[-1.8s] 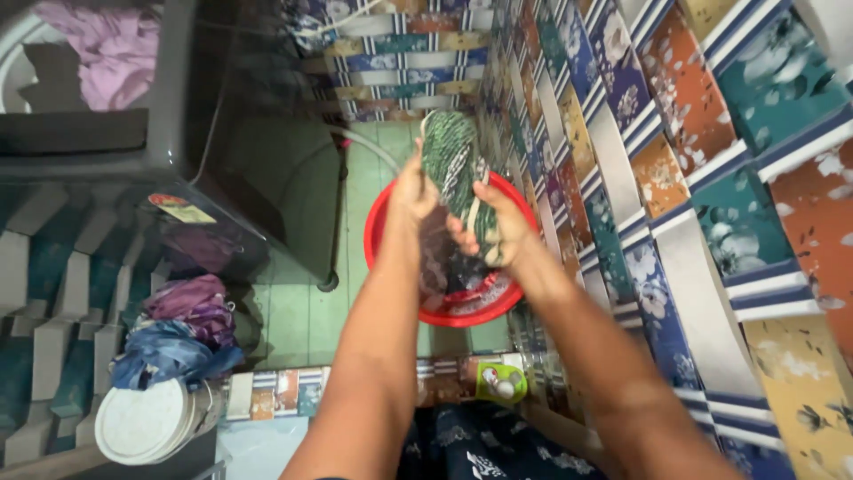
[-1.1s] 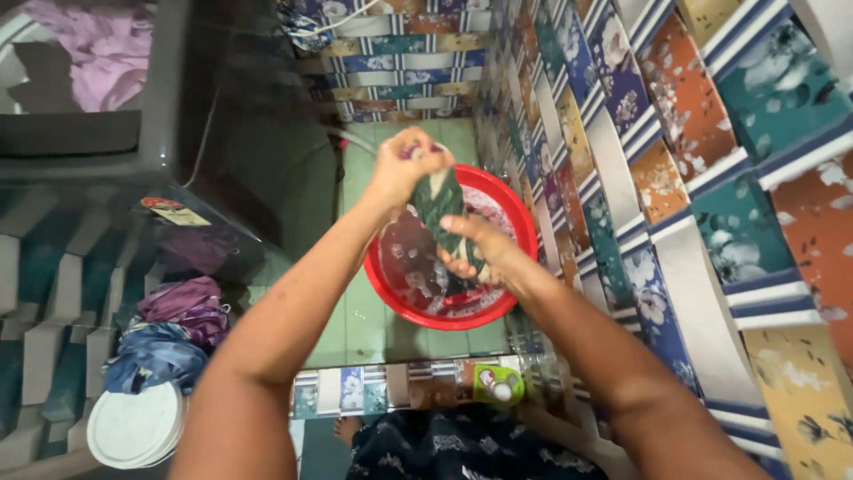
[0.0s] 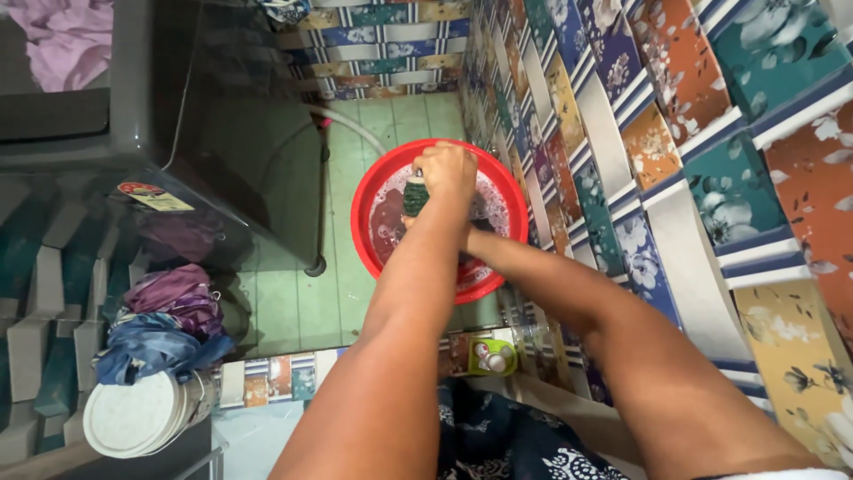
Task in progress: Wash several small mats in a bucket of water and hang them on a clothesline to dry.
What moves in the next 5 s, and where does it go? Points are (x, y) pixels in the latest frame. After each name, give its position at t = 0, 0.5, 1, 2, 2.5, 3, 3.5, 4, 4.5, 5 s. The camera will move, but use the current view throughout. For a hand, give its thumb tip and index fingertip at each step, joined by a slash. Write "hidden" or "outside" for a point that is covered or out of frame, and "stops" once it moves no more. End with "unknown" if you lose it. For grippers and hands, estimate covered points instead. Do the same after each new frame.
green oval mat with magenta center: (416, 199) (442, 188) (453, 164) (442, 243) (444, 172) (397, 139) (422, 155) (425, 141) (466, 139) (397, 122)
left hand: (462, 156)/(442, 152) (424, 134)/(417, 149) (418, 95)/(481, 64) (453, 172)/(446, 169) (449, 104)/(440, 112) (348, 106)/(364, 112) (396, 83)/(380, 89) (377, 165)/(443, 79) (465, 161)/(445, 96) (403, 93)/(352, 95)
right hand: (415, 229)/(424, 222) (417, 226)/(444, 165) (495, 169)/(410, 179) (410, 220)/(408, 222) (420, 173)/(434, 152) (396, 145)/(429, 109) (425, 201)/(439, 169) (488, 173)/(405, 189) (415, 204)/(422, 192) (419, 169)/(436, 138)

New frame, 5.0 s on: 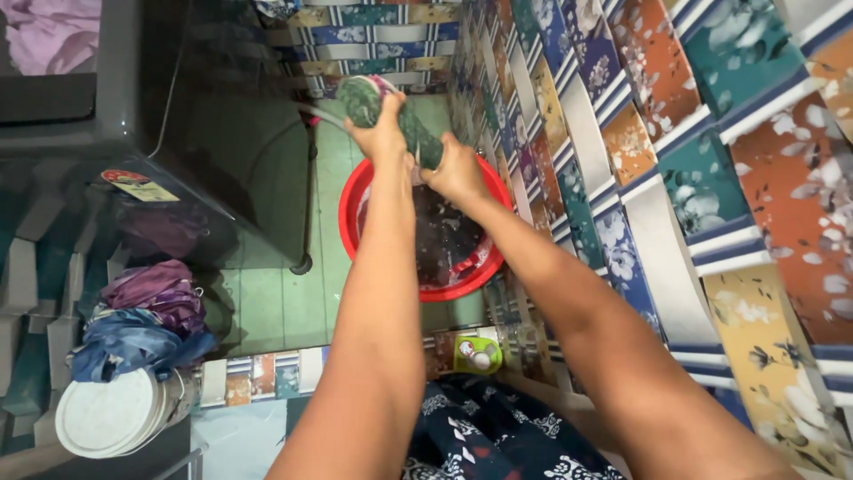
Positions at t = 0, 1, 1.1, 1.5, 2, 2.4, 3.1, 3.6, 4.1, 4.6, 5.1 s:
green oval mat with magenta center: (400, 123) (484, 163) (502, 175) (476, 146) (402, 191) (249, 252) outside outside outside outside outside
left hand: (407, 94)/(354, 94) (485, 110)/(466, 95) (498, 110)/(482, 74) (391, 172)/(403, 161) (403, 173)/(336, 130) (227, 261)/(187, 230) outside outside outside outside outside
right hand: (421, 171)/(439, 140) (462, 174)/(492, 126) (483, 147)/(483, 131) (500, 152)/(487, 139) (434, 189)/(428, 177) (289, 234)/(263, 238) outside/(1, 422) outside outside outside outside

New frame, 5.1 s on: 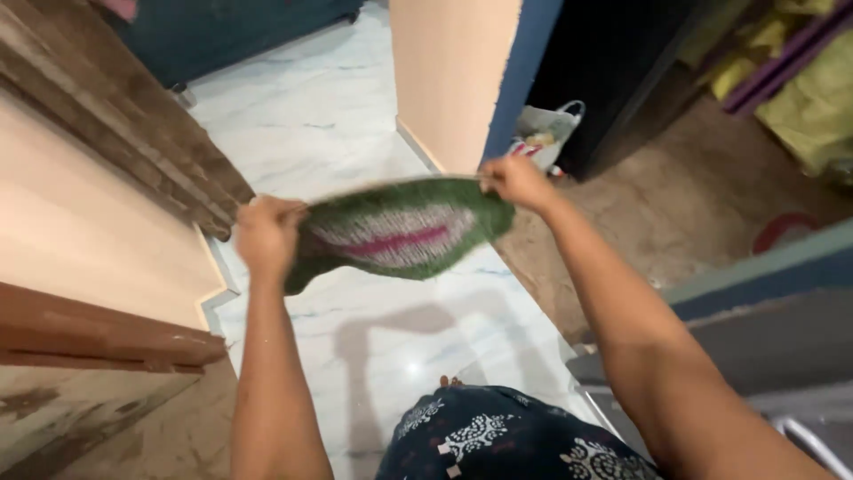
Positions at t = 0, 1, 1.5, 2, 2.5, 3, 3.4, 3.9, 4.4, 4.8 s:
green oval mat with magenta center: (397, 236) (354, 21) outside outside outside outside outside outside outside outside
left hand: (313, 221)/(308, 218) (299, 23)/(303, 25) outside outside outside outside outside outside outside outside
right hand: (505, 193)/(502, 190) outside outside outside outside outside outside outside outside outside

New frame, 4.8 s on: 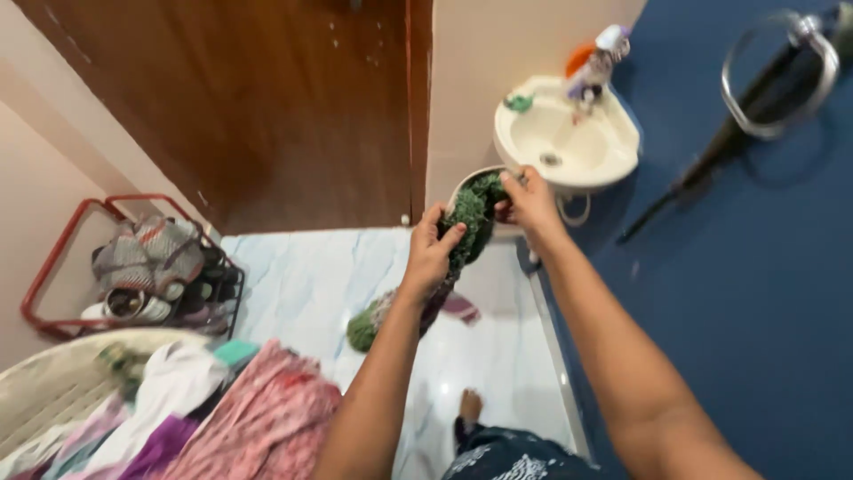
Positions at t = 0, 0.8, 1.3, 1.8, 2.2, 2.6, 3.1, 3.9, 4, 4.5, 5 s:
green oval mat with magenta center: (460, 240) (394, 99) (395, 97) (431, 130) (430, 162) (393, 115) (332, 115) (320, 27) (314, 22) (336, 2) outside
wooden door with metal latch: (260, 107) (260, 107) outside (281, 27) (257, 20) (175, 38) (93, 216) (93, 216) (93, 216) hidden hidden
left hand: (465, 226)/(462, 220) (395, 54)/(392, 49) (398, 52)/(395, 49) (423, 96)/(421, 92) (423, 115)/(416, 107) (380, 102)/(376, 107) (316, 76)/(311, 69) (300, 48)/(294, 41) (293, 45)/(292, 37) (296, 20)/(293, 22) outside
right hand: (503, 172)/(505, 178) outside outside outside (324, 40)/(311, 46) (269, 112)/(250, 109) (266, 70)/(251, 58) (332, 5)/outside outside outside outside

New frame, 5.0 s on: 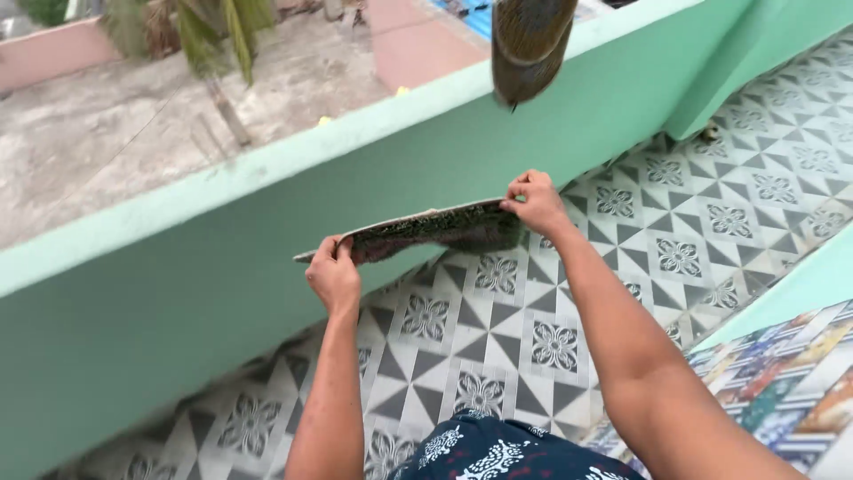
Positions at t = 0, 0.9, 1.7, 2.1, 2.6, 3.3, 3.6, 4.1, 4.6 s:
green oval mat with magenta center: (426, 233) (382, 55) (438, 74) (428, 79) (403, 76) (414, 81) (404, 89) (420, 52) outside
left hand: (347, 233)/(348, 241) (384, 12)/outside (413, 41)/(404, 30) (380, 98)/(375, 102) (320, 69)/(323, 67) (366, 93)/(353, 83) (365, 109)/(358, 113) (365, 33)/(358, 38) outside
right hand: (500, 204)/(506, 199) (481, 74)/(482, 73) (481, 81)/(467, 66) (478, 35)/(478, 46) (460, 10)/(455, 22) (458, 50)/(454, 44) (455, 67)/(457, 71) (463, 5)/(461, 7) outside

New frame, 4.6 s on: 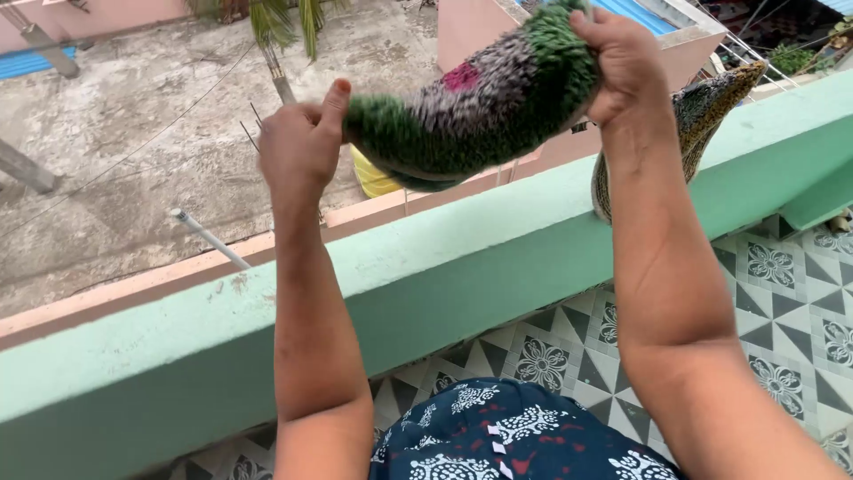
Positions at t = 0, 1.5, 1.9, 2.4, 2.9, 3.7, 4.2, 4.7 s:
green oval mat with magenta center: (467, 107) (413, 14) (433, 90) (435, 39) (436, 13) (431, 75) (430, 69) (433, 67)
left hand: (341, 79)/(348, 91) outside (390, 65)/(400, 39) (391, 69)/(349, 71) outside (432, 31)/(433, 12) (426, 34)/(428, 22) (429, 34)/(414, 22)
right hand: (578, 14)/(561, 11) outside/(508, 2) (498, 6)/(492, 7) outside outside (489, 7)/(491, 0) (624, 69)/(619, 68) (601, 110)/(595, 104)

